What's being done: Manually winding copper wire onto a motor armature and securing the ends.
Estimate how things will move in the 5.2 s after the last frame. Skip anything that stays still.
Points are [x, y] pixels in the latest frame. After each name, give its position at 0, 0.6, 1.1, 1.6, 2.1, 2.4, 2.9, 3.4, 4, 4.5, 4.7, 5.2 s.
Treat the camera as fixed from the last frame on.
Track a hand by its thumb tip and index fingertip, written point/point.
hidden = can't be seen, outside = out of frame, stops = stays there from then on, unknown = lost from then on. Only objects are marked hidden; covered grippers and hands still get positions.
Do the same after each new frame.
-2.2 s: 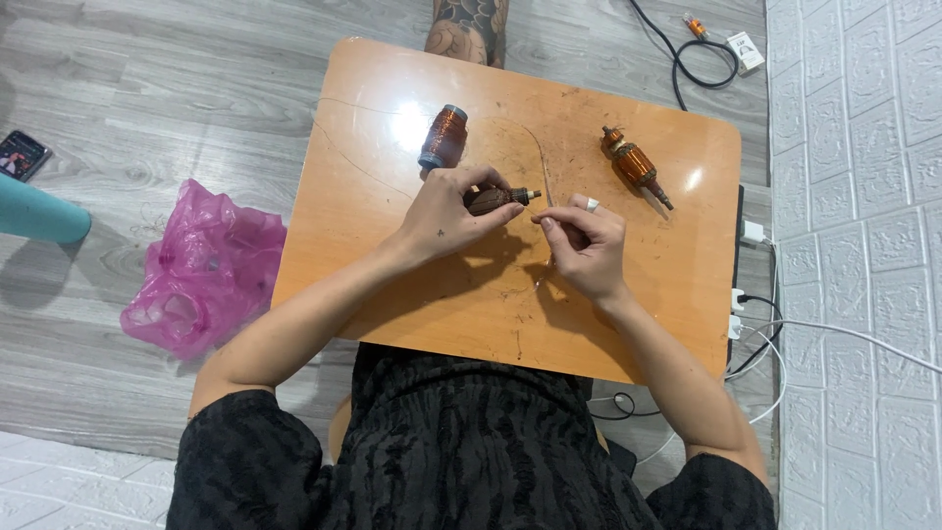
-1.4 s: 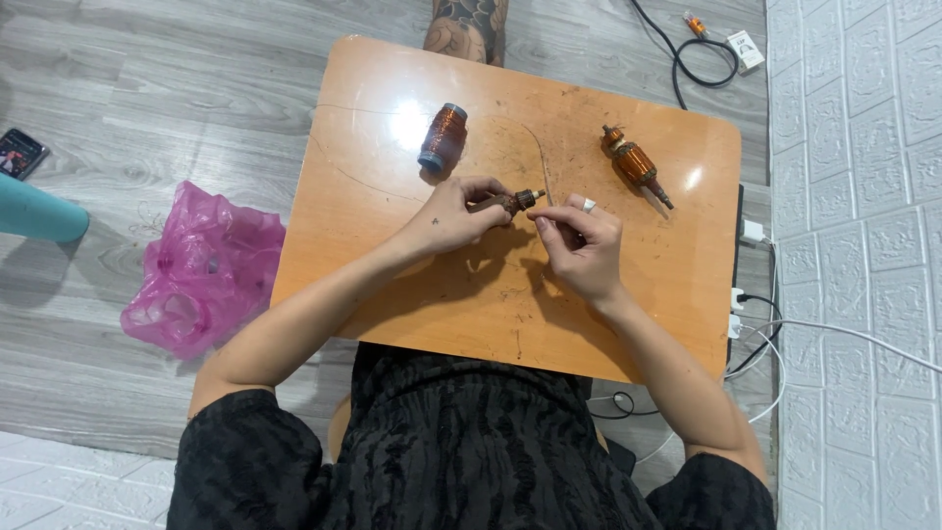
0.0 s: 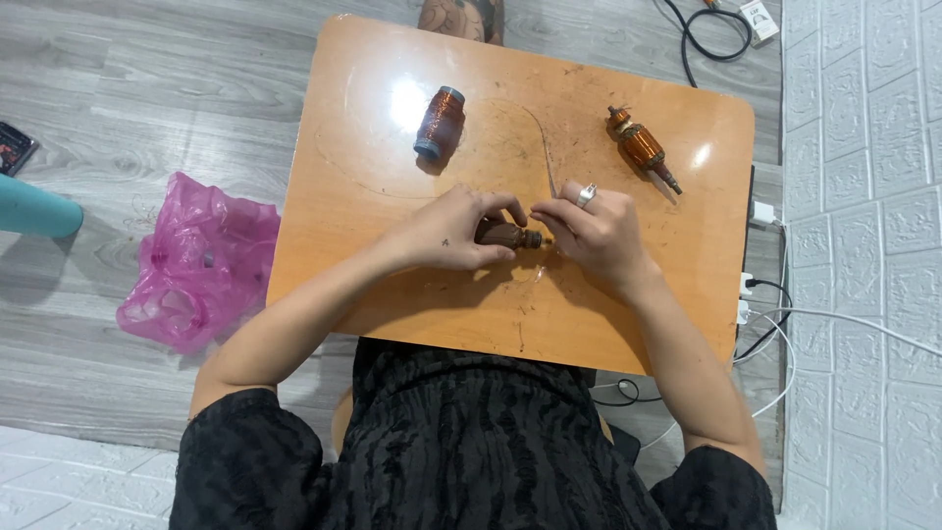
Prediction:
dark brown motor armature: [502, 234] [505, 192] [505, 213] [501, 197] [500, 186] [509, 200] [512, 208] [504, 178] [519, 223] [507, 184] [514, 197] [516, 205]
left hand: [506, 256]/[516, 227] [515, 205]/[517, 179] [521, 224]/[525, 202] [512, 212]/[515, 181] [516, 187]/[519, 164] [524, 202]/[530, 181] [508, 223]/[529, 187] [518, 193]/[511, 161] [527, 233]/[528, 205] [520, 199]/[514, 169] [523, 212]/[520, 180] [525, 216]/[525, 186]
right hand: [536, 204]/[542, 210] [536, 214]/[536, 214] [541, 205]/[538, 208] [533, 209]/[531, 209] [535, 204]/[535, 205] [546, 198]/[539, 203] [540, 194]/[541, 194] [537, 196]/[535, 203] [556, 187]/[559, 190] [536, 213]/[540, 219] [547, 211]/[554, 221] [551, 196]/[552, 201]

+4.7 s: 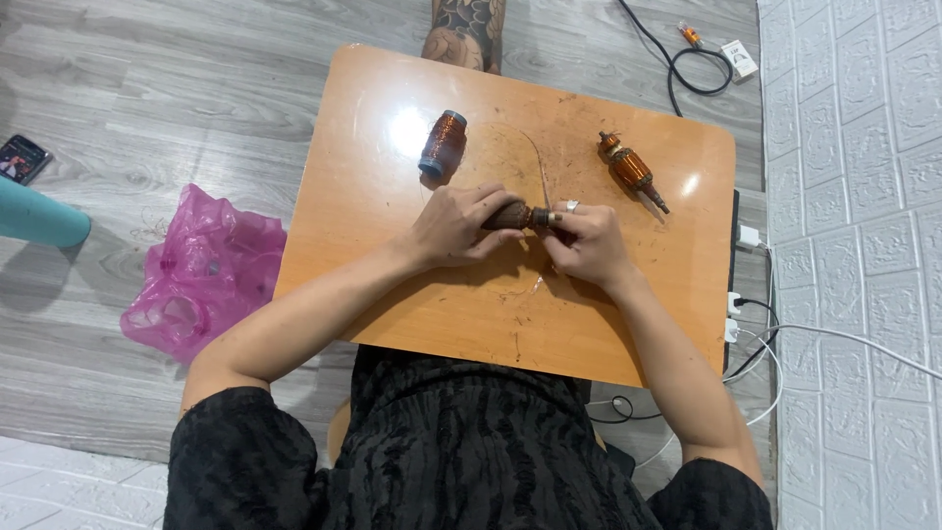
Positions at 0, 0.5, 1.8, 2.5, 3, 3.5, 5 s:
dark brown motor armature: [511, 215] [513, 223] [510, 214] [515, 234] [509, 210] [510, 230] [514, 237]
left hand: [520, 229]/[517, 200] [521, 234]/[521, 205] [519, 228]/[515, 197] [523, 249]/[523, 218] [517, 226]/[512, 196] [520, 245]/[521, 216] [518, 244]/[520, 218]
right hand: [543, 229]/[549, 238] [547, 213]/[547, 218] [533, 227]/[536, 231] [545, 217]/[552, 220] [535, 240]/[538, 242] [545, 224]/[542, 225] [547, 222]/[553, 225]

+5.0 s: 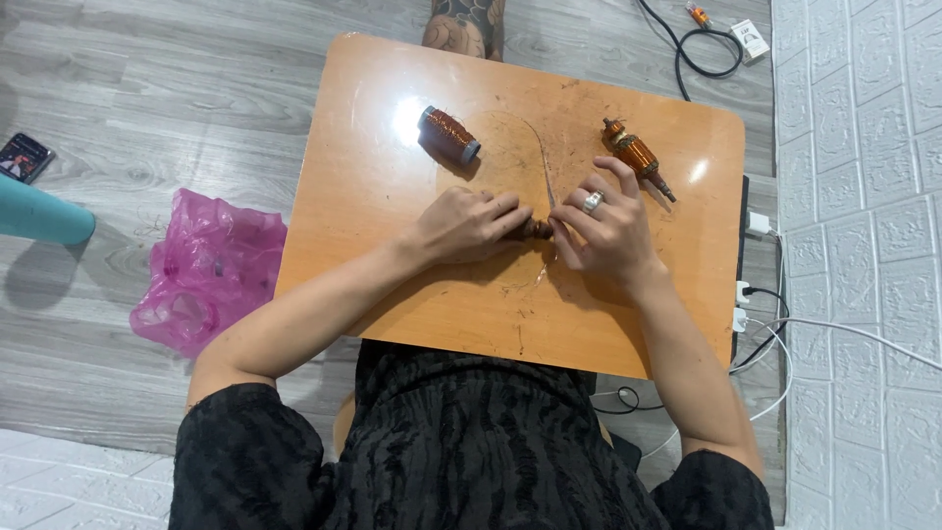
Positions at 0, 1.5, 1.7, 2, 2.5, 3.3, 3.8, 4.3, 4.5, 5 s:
dark brown motor armature: [518, 228] [515, 203] [516, 205] [510, 201] [510, 205] [512, 230] [514, 226] [511, 220] [513, 231] [509, 237]
left hand: [522, 236]/[524, 210] [520, 214]/[535, 178] [520, 215]/[529, 182] [523, 214]/[524, 182] [530, 224]/[532, 185] [521, 243]/[523, 213] [517, 239]/[530, 206] [535, 236]/[531, 203] [536, 252]/[537, 220] [512, 255]/[516, 217]
right hand: [551, 214]/[558, 216] [549, 230]/[543, 229] [541, 233]/[530, 232] [540, 233]/[528, 230] [545, 225]/[541, 234] [540, 228]/[546, 233] [541, 228]/[543, 233] [543, 232]/[545, 238] [552, 229]/[549, 233] [535, 229]/[540, 229]

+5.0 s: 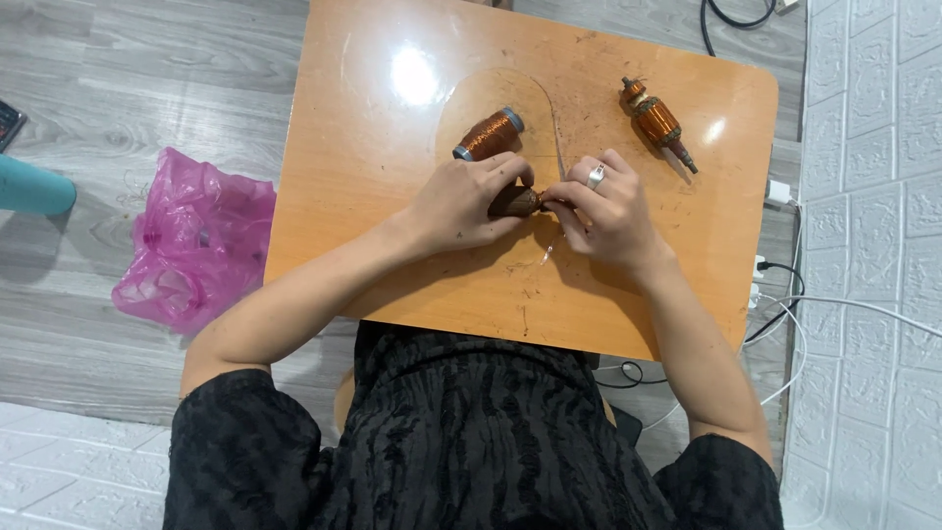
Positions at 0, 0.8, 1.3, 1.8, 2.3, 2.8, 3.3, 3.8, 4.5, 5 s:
dark brown motor armature: [514, 202] [512, 181] [512, 219] [512, 192] [508, 173] [509, 222] [504, 181] [513, 222] [499, 175] [512, 228]
left hand: [516, 221]/[521, 180] [542, 200]/[528, 160] [515, 239]/[521, 204] [521, 212]/[519, 178] [534, 193]/[525, 153] [515, 240]/[525, 210] [522, 205]/[513, 171] [529, 249]/[529, 213] [516, 188]/[518, 157] [515, 244]/[540, 200]
right hand: [542, 194]/[547, 195] [545, 192]/[548, 195] [539, 183]/[546, 191] [539, 187]/[543, 193] [539, 183]/[544, 190] [555, 181]/[564, 184] [543, 212]/[545, 220] [548, 193]/[544, 193] [541, 196]/[539, 200] [555, 182]/[554, 187]

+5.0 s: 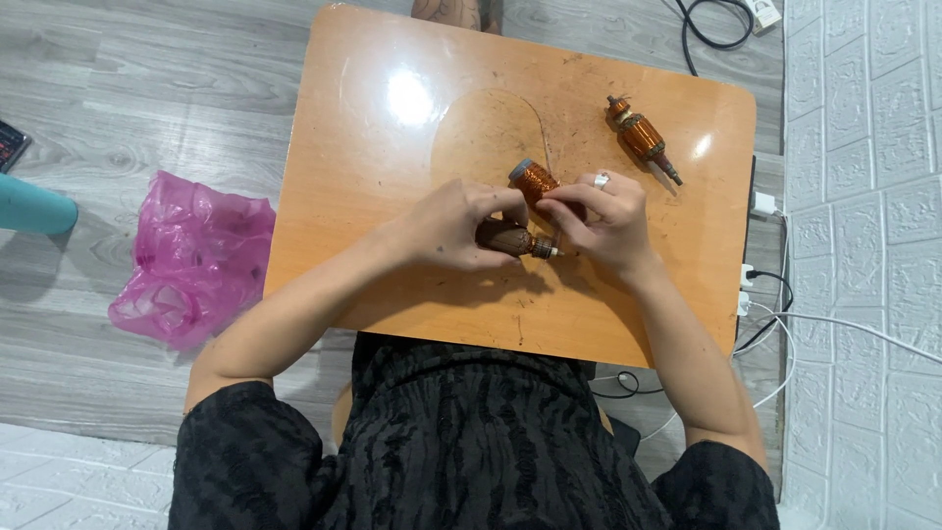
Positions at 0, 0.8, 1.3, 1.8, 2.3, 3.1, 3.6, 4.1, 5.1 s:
dark brown motor armature: [506, 238] [505, 214] [500, 190] [502, 215] [499, 197] [498, 209] [494, 189] [499, 205] [502, 232]
left hand: [510, 254]/[533, 211] [525, 233]/[522, 196] [508, 196]/[498, 181] [519, 231]/[516, 203] [497, 204]/[499, 190] [501, 217]/[500, 200] [513, 204]/[506, 176] [498, 214]/[504, 194] [509, 247]/[511, 228]
right hand: [547, 194]/[545, 199] [546, 199]/[547, 200] [536, 213]/[538, 212] [541, 203]/[535, 199] stops

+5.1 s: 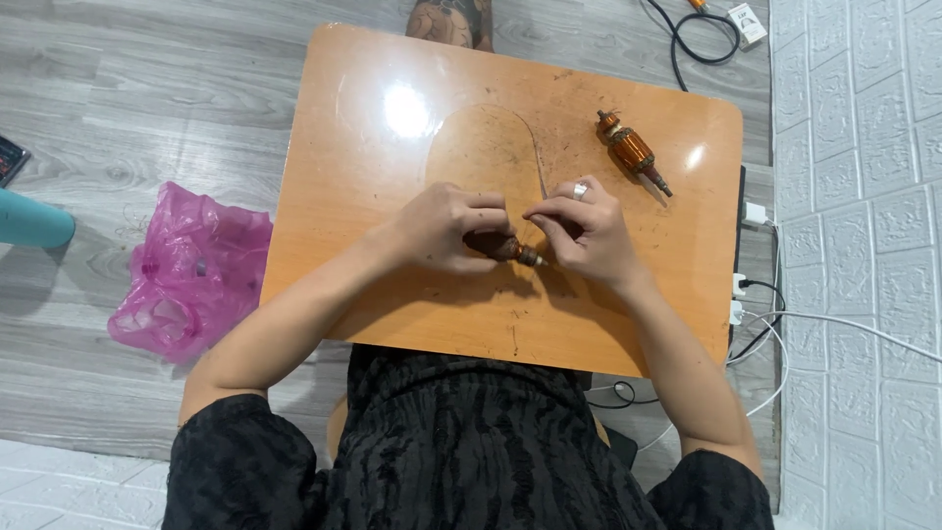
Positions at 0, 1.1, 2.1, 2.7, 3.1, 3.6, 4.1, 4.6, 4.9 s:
dark brown motor armature: [497, 246] [496, 229] [490, 210] [495, 191] [497, 194] [497, 189] [487, 183] [495, 190] [477, 177]
spool of copper wire: [540, 246] [540, 246] [540, 246] [540, 246] [540, 246] [501, 239] [500, 214] [518, 217] [537, 209]
left hand: [504, 260]/[506, 241] [508, 241]/[505, 220] [488, 196]/[490, 208] [487, 179]/[490, 191] [497, 185]/[494, 193] [504, 199]/[510, 168] [498, 183]/[506, 159] [497, 187]/[522, 169] [477, 160]/[501, 154]
right hand: [531, 211]/[531, 217] [537, 206]/[531, 209] [541, 198]/[544, 203] [532, 215]/[531, 206] [533, 213]/[530, 207] [503, 233]/[515, 201] [491, 237]/[513, 184] [489, 236]/[519, 184] [506, 223]/[545, 169]

